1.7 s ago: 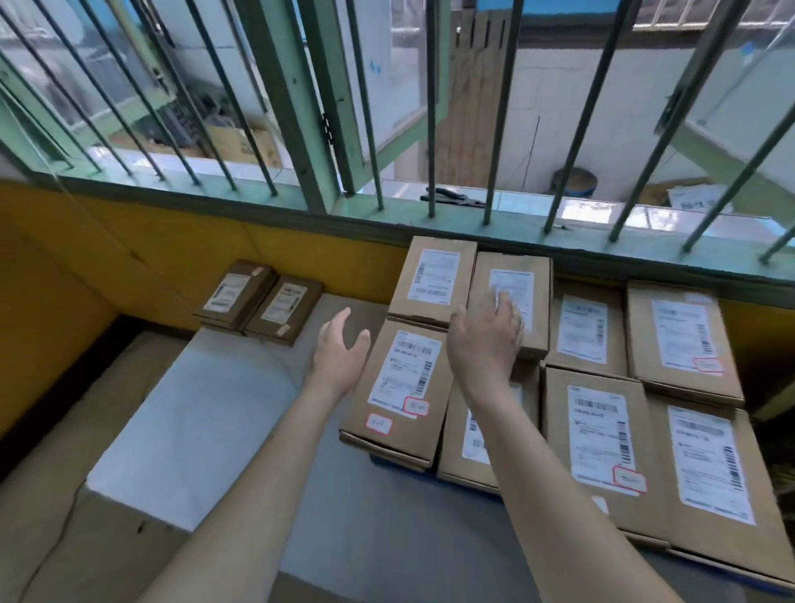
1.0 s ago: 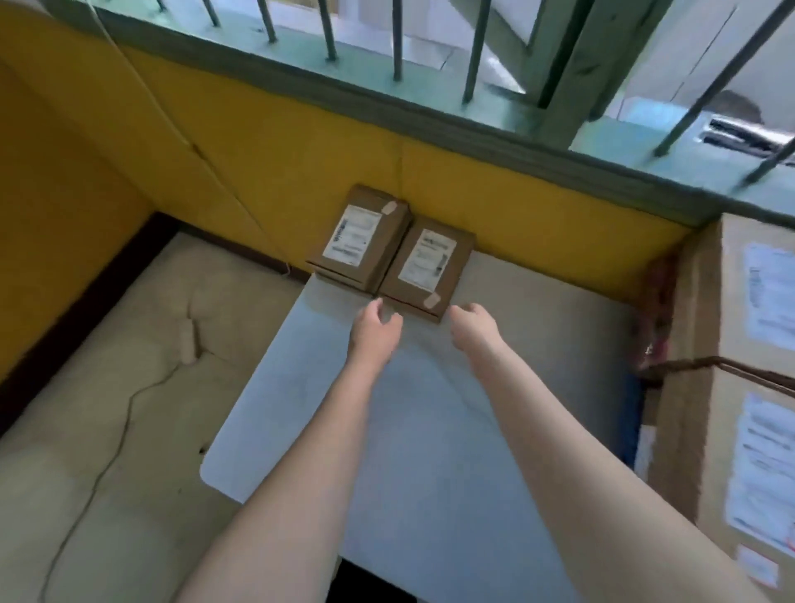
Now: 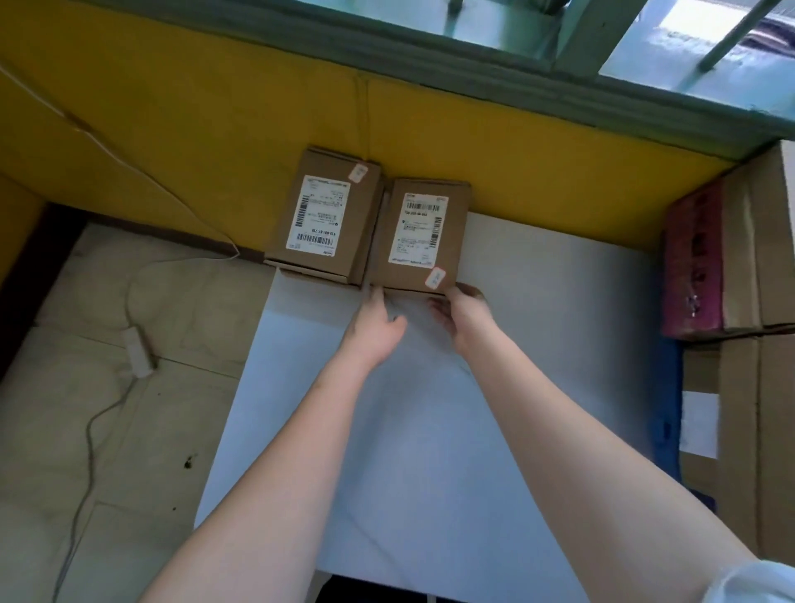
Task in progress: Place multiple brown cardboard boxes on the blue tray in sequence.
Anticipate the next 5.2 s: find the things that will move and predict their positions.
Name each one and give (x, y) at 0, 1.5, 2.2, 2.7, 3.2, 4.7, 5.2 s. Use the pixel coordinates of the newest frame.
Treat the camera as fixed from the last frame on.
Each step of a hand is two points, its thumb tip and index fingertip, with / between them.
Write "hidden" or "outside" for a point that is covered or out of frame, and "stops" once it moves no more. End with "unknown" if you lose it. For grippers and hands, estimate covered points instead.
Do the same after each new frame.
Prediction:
brown cardboard box with label and small sticker: (420, 236) outside stops
brown cardboard box with label and corner sticker: (323, 214) (323, 214) (323, 214) (323, 214) (338, 232) outside outside
left hand: (399, 314)/(381, 286) outside (581, 453)/(517, 390) (274, 279)/(253, 265) (299, 266)/(296, 260) outside outside
right hand: (441, 283)/(444, 286) outside outside (364, 264)/(392, 246) (357, 270)/(372, 260) outside outside

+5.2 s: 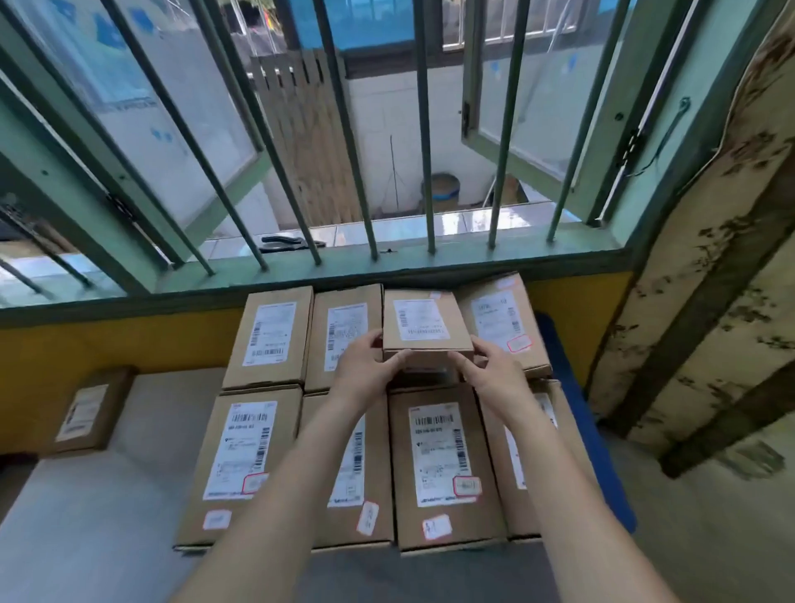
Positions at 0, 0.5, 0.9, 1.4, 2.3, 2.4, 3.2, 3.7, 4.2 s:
brown cardboard box with white label: (89, 410) (89, 410) (89, 410) (89, 410) (89, 410) (88, 410) (147, 343) (475, 428) (511, 442)
left hand: (411, 349)/(396, 326) (413, 368)/(403, 343) (419, 373)/(416, 355) (333, 352)/(325, 323) (34, 461)/(32, 457) (54, 452)/(43, 449) (97, 388)/(92, 383) (410, 479)/(409, 462) (452, 510)/(439, 452)
right hand: (448, 351)/(459, 330) (462, 371)/(480, 335) (500, 360)/(521, 337) (394, 332)/(426, 304) (71, 436)/(108, 419) (82, 435)/(117, 419) (153, 390)/(153, 358) (537, 483)/(540, 462) (580, 482)/(574, 455)

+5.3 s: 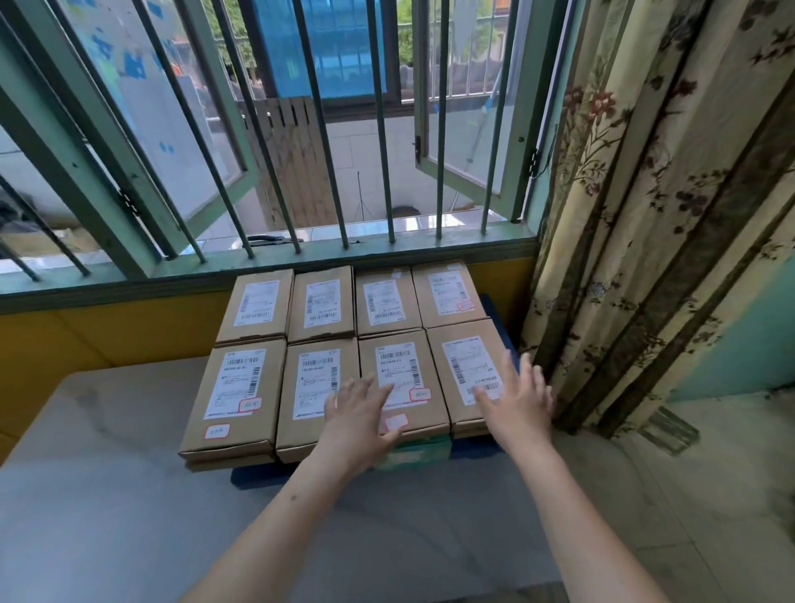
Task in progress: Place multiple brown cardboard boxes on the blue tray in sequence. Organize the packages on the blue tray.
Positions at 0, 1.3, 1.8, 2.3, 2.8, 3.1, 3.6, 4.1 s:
left hand: (401, 424)/(388, 376) (331, 453)/(339, 461) (286, 420)/(297, 415) (165, 461)/(162, 471) (231, 393)/(238, 414) (235, 383)/(245, 408) (242, 387)/(242, 409) (241, 316)/(239, 341)
right hand: (476, 381)/(510, 349) (426, 458)/(435, 477) (492, 382)/(474, 383) (530, 393)/(525, 401) (488, 338)/(477, 375) (489, 339)/(479, 373) (478, 307)/(480, 345) (460, 290)/(467, 318)

